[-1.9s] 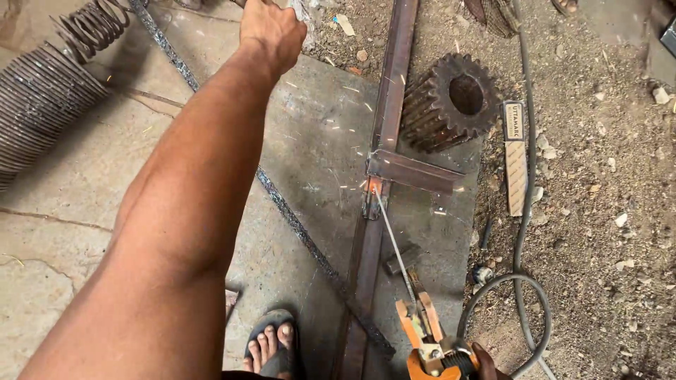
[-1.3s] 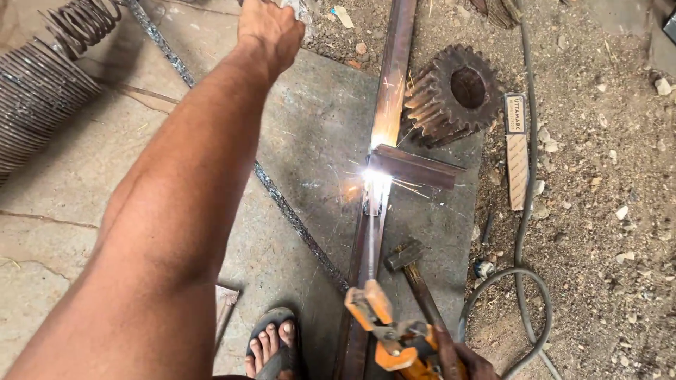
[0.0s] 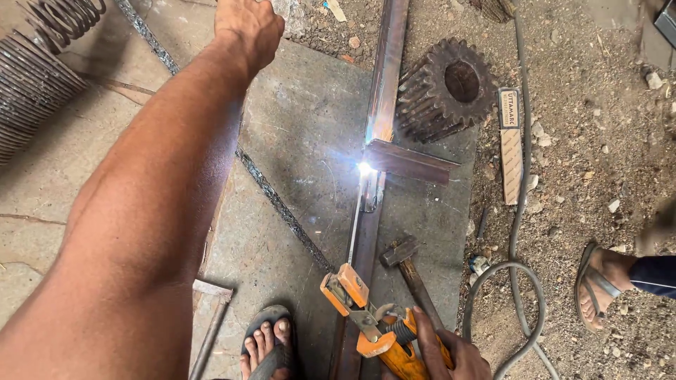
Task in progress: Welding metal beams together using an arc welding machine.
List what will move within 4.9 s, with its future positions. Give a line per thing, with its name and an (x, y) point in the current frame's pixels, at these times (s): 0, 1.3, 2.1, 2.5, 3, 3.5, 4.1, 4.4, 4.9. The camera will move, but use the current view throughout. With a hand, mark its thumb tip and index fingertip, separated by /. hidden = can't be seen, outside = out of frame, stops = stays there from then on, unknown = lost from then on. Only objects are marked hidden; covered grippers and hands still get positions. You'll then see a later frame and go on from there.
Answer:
left hand: (265, 36)/(270, 28) (258, 41)/(257, 40) (256, 45)/(255, 46) (254, 46)/(252, 44) (252, 50)/(254, 48) (257, 49)/(257, 47) (259, 51)/(258, 48) (260, 48)/(257, 45) (260, 50)/(257, 55)
right hand: (394, 366)/(409, 306) (385, 373)/(406, 299) (384, 374)/(403, 301) (383, 373)/(402, 301) (383, 372)/(402, 303) (381, 372)/(401, 300) (386, 370)/(406, 302) (392, 367)/(409, 304) (389, 372)/(407, 305)

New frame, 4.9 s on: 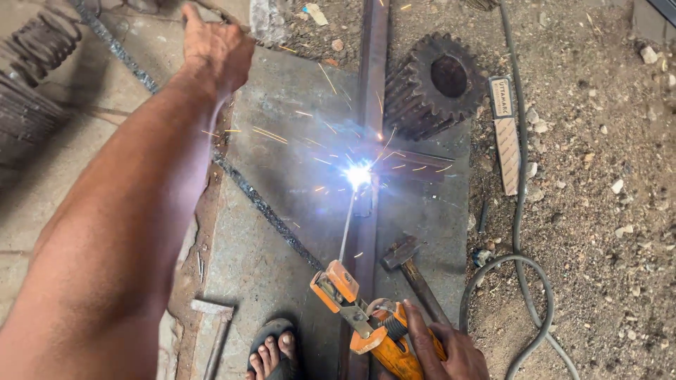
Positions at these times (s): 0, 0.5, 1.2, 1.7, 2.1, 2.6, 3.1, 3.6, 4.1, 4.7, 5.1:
orange electrode holder with welding rod: (361, 322) (352, 322) (358, 321) (353, 319) (353, 314) (351, 311) (347, 309) (349, 310) (350, 309) stops
left hand: (234, 57)/(232, 62) (231, 59)/(226, 64) (229, 80)/(227, 83) (229, 86)/(225, 85) stops
right hand: (391, 365)/(404, 299) (395, 350)/(399, 304) (403, 342)/(400, 301) (398, 334)/(395, 297) (400, 331)/(396, 294) (396, 331)/(392, 293) (388, 335)/(390, 297) (395, 337)/(390, 295) (396, 336)/(392, 294) (399, 336)/(394, 293) (405, 333)/(396, 295)

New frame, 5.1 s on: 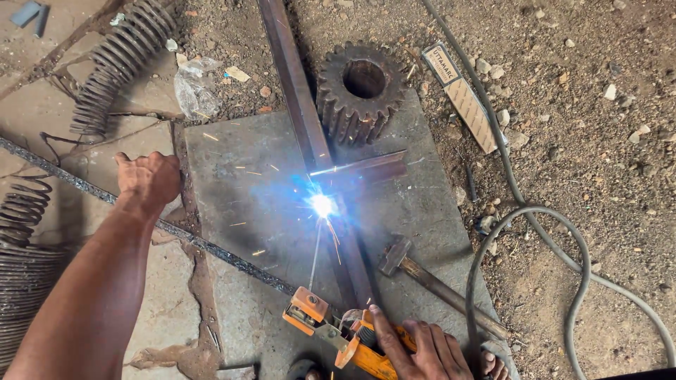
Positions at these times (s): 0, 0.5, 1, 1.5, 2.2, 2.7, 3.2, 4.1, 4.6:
orange electrode holder with welding rod: (338, 338) (338, 336) (339, 334) (341, 334) (342, 332) (347, 325) (432, 303) (409, 301) (413, 297)
left hand: (169, 169)/(170, 169) (180, 179)/(178, 175) (178, 177)/(178, 170) (181, 178)/(179, 173) (180, 173)/(178, 175) (185, 178)/(184, 170) (182, 179)/(177, 177) (178, 176)/(179, 172) (184, 171)/(185, 166)
right hand: (393, 347)/(376, 311) (389, 349)/(376, 308) (383, 353)/(376, 306) (368, 369)/(376, 306) (373, 370)/(379, 305) (387, 358)/(393, 303) (424, 339)/(452, 289) (401, 336)/(434, 285) (404, 337)/(433, 290)

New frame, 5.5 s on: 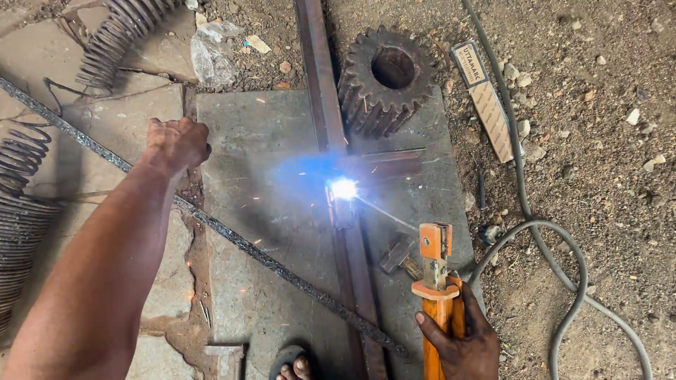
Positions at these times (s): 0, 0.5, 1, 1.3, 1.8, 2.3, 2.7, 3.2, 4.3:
orange electrode holder with welding rod: (436, 280) (434, 278) (433, 278) (432, 279) (426, 276) (424, 276) (424, 278) (420, 277) (409, 287)
right hand: (422, 317)/(450, 281) (421, 317)/(451, 280) (419, 315)/(449, 277) (417, 317)/(448, 278) (411, 317)/(443, 275) (413, 316)/(439, 278) (408, 316)/(440, 271) (405, 313)/(442, 270) (395, 324)/(423, 278)

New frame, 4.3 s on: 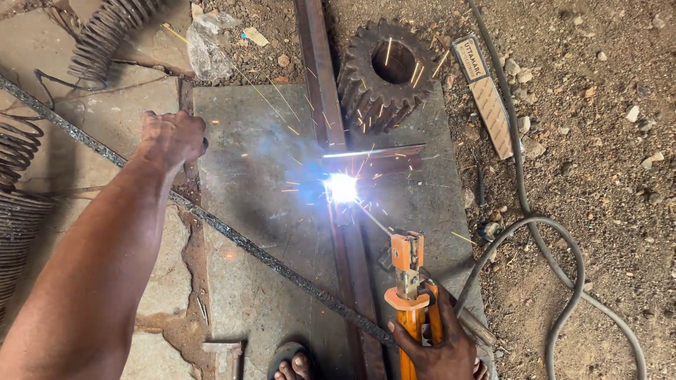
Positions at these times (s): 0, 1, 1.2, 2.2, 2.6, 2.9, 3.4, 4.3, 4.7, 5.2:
orange electrode holder with welding rod: (408, 289) (405, 307) (407, 306) (410, 305) (413, 303) (414, 301) (411, 294) (409, 294) stops
left hand: (194, 147)/(193, 143) (198, 140)/(194, 131) (199, 139)/(192, 132) (194, 138)/(185, 130) stops
right hand: (393, 326)/(423, 280) (399, 344)/(435, 296) (396, 338)/(436, 293) (399, 345)/(426, 297) (408, 343)/(414, 319) (419, 341)/(430, 302) (402, 333)/(429, 281) (402, 332)/(425, 285) (397, 328)/(423, 283) (398, 327)/(425, 281)

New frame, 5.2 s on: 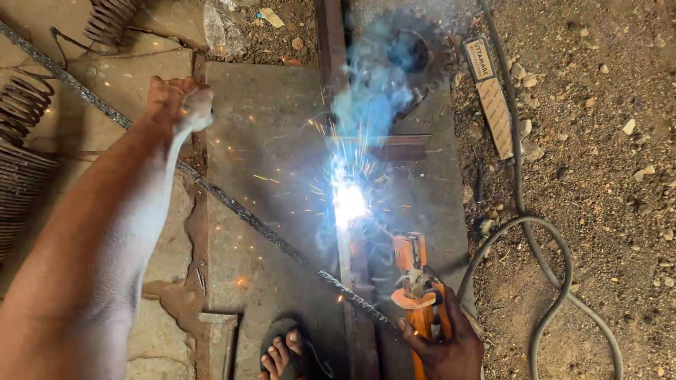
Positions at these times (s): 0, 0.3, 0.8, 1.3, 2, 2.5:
orange electrode holder with welding rod: (414, 288) (414, 288) (404, 282) (387, 282) stops
right hand: (402, 324)/(434, 280) (407, 324)/(423, 291) (395, 316)/(431, 272) (381, 316)/(425, 269) stops

